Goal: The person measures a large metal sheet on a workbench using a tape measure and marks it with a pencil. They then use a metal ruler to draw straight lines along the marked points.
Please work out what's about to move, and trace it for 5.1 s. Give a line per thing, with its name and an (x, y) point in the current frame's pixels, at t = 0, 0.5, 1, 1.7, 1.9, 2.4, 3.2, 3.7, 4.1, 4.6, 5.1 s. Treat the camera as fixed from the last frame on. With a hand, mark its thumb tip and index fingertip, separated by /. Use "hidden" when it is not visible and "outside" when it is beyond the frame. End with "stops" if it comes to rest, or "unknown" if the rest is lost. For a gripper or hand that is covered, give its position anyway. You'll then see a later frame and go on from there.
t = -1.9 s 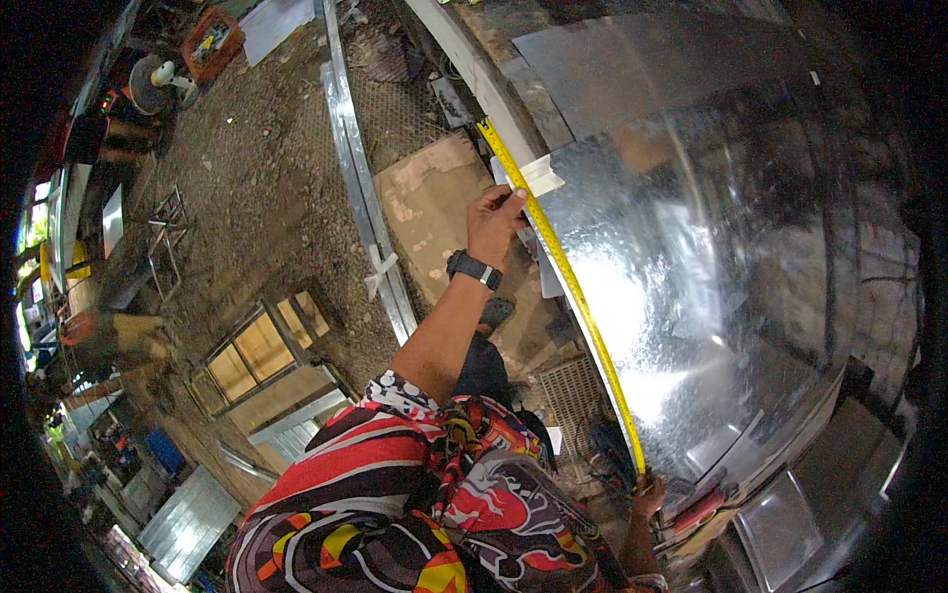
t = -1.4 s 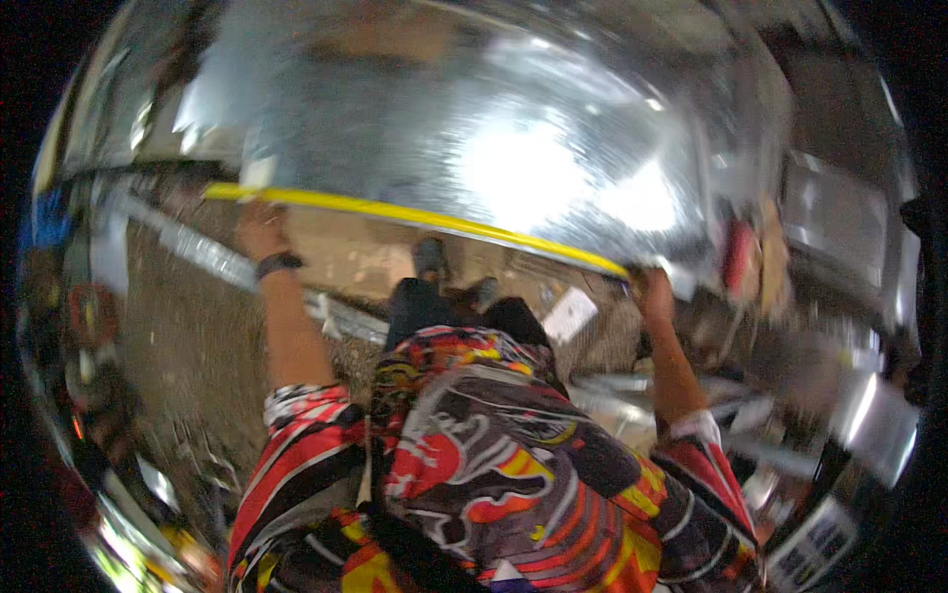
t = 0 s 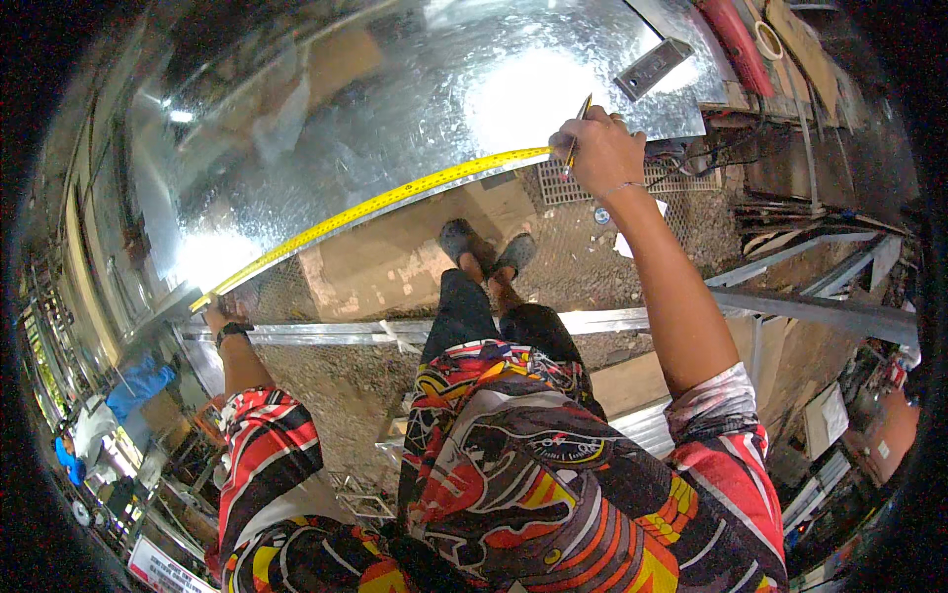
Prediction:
yellow and black pencil: (578, 133) (577, 137) (579, 139) (569, 144) (571, 144) (571, 145) (570, 142) (573, 137) (581, 140) (592, 142) (595, 142)
left hand: (209, 295)/(220, 295) (209, 292)/(220, 291) (211, 284)/(218, 285) (209, 295)/(215, 295) (212, 293)/(218, 292) (208, 292)/(215, 290) (468, 167)/(468, 149) stops
right hand: (565, 147)/(564, 143) (562, 152)/(568, 148) (563, 151)/(569, 142) (553, 160)/(558, 148) (553, 157)/(558, 146) (548, 163)/(557, 150) (553, 158)/(562, 145) (554, 157)/(561, 142) (554, 161)/(567, 138) (557, 164)/(578, 136) (557, 180)/(576, 134)

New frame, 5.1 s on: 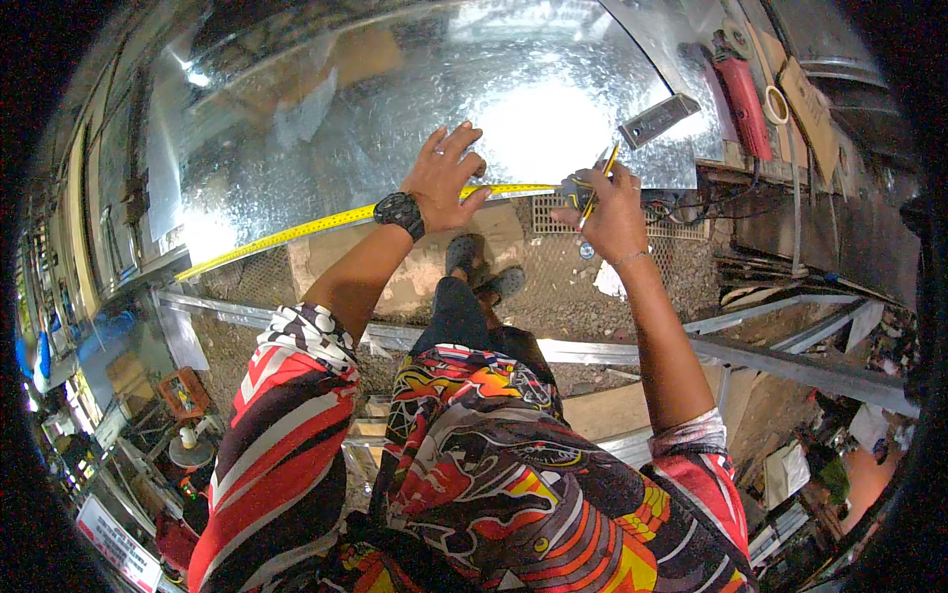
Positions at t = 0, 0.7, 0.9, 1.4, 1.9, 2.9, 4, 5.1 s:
yellow and black tape measure: (576, 188) (560, 180) (558, 180) (572, 183) (573, 182) (577, 186) hidden (576, 191)
yellow and black pencil: (598, 187) (580, 175) (577, 172) (589, 236) (543, 252) (540, 247) (545, 239) (543, 238)
right hand: (557, 216)/(582, 176) (557, 187)/(571, 177) (555, 188)/(571, 177) (569, 209)/(561, 188) (520, 225)/(517, 208) (522, 223)/(518, 209) (521, 216)/(519, 201) (520, 215)/(517, 201)

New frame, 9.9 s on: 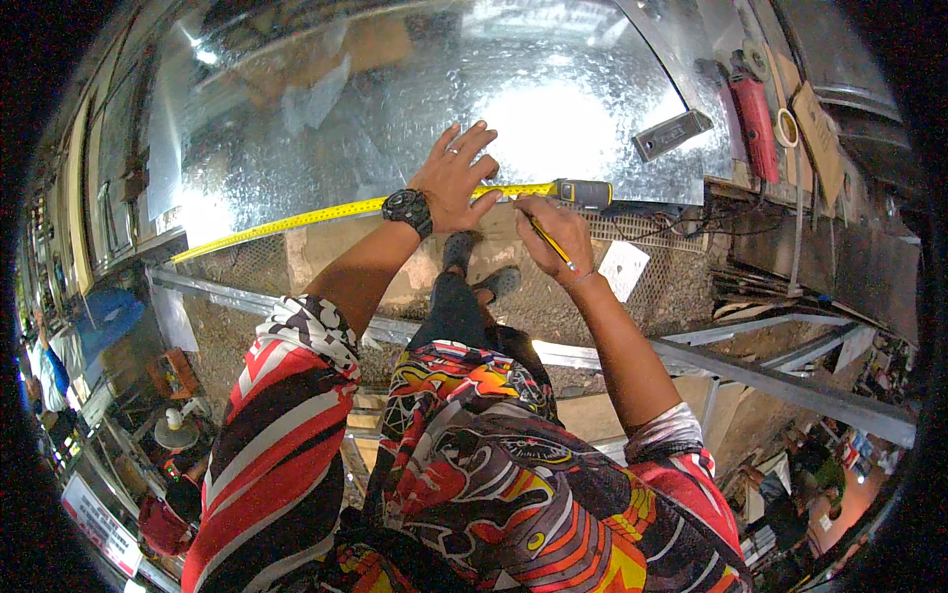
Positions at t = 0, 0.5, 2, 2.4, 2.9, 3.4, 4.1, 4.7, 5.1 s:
yellow and black tape measure: (584, 193) (583, 194) (578, 195) (589, 173) (642, 158) (743, 193) (710, 124) stops
yellow and black pencil: (547, 239) (547, 239) (592, 216) (605, 189) (662, 184) (695, 152) (722, 124) stops
left hand: (492, 195)/(489, 170) (492, 195)/(489, 169) (491, 199)/(487, 176) (493, 180)/(479, 172) (598, 160)/(610, 143) (568, 194)/(583, 156) (512, 208)/(501, 150) (488, 215)/(495, 158) (472, 198)/(492, 144)
right hand: (523, 221)/(522, 206) (522, 218)/(523, 203) (557, 204)/(581, 166) (582, 176)/(594, 152) (642, 155)/(660, 149) (737, 176)/(743, 177) (710, 103)/(725, 95) (702, 120)/(716, 110) (705, 119)/(722, 113)

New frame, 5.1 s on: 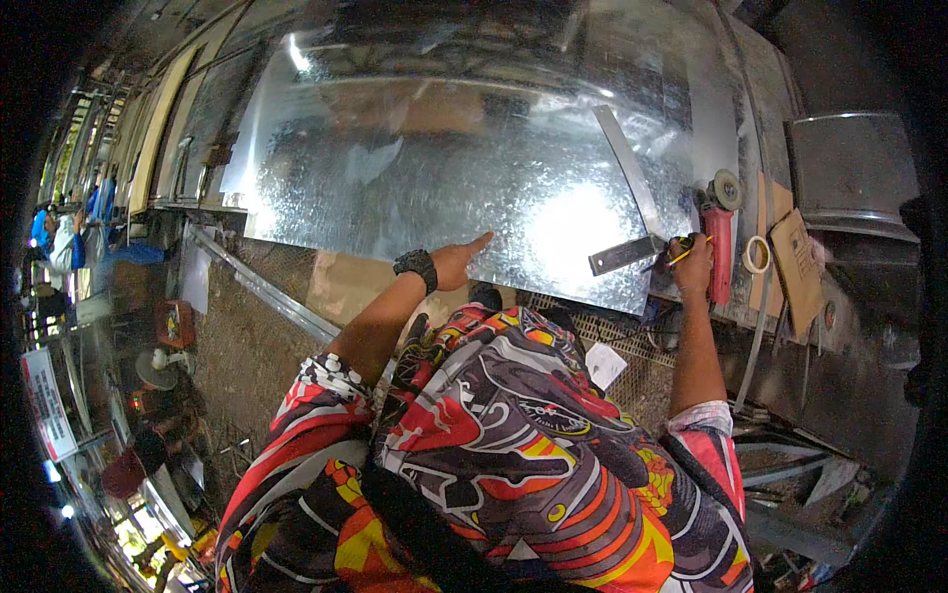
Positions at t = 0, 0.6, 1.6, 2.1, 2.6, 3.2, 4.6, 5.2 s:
yellow and black tape measure: (681, 248) (676, 245) (675, 247) hidden hidden (657, 197) (575, 255) (575, 255)
yellow and black pencil: (687, 252) (692, 247) hidden hidden hidden (656, 200) hidden (473, 406)
roll of masking tape: (757, 255) (757, 255) (757, 255) (757, 255) (757, 255) (757, 255) (740, 206) (431, 396)
left hand: (460, 271)/(486, 234) (436, 263)/(424, 219) (479, 265)/(482, 245) unknown
right hand: (672, 241)/(692, 236) (683, 242)/(704, 238) (679, 245)/(701, 232) (628, 190)/(648, 172) (608, 192)/(625, 178) (647, 199)/(666, 190) (763, 217)/(757, 208) (447, 374)/(460, 364)

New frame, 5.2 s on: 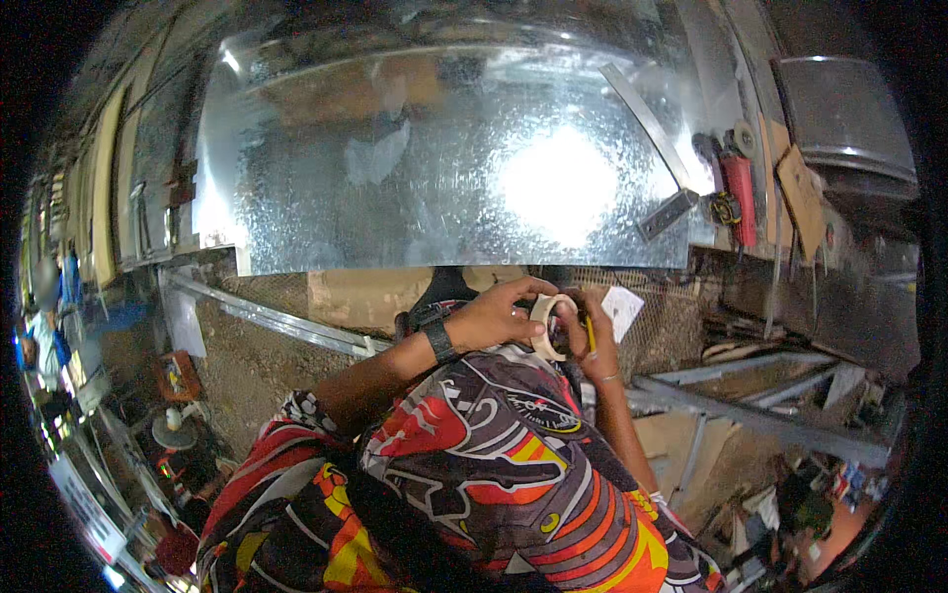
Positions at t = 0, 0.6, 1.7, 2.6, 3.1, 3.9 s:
yellow and black pencil: (590, 332) (508, 370) hidden hidden hidden hidden
roll of masking tape: (554, 328) (486, 343) (467, 303) (472, 292) stops
left hand: (542, 329)/(553, 291) (490, 323)/(488, 320) (472, 247)/(470, 244) (471, 232)/(471, 227) stops
right hand: (565, 306)/(569, 296) (473, 349)/(501, 319) (471, 276)/(478, 284) (474, 266)/(475, 290) stops

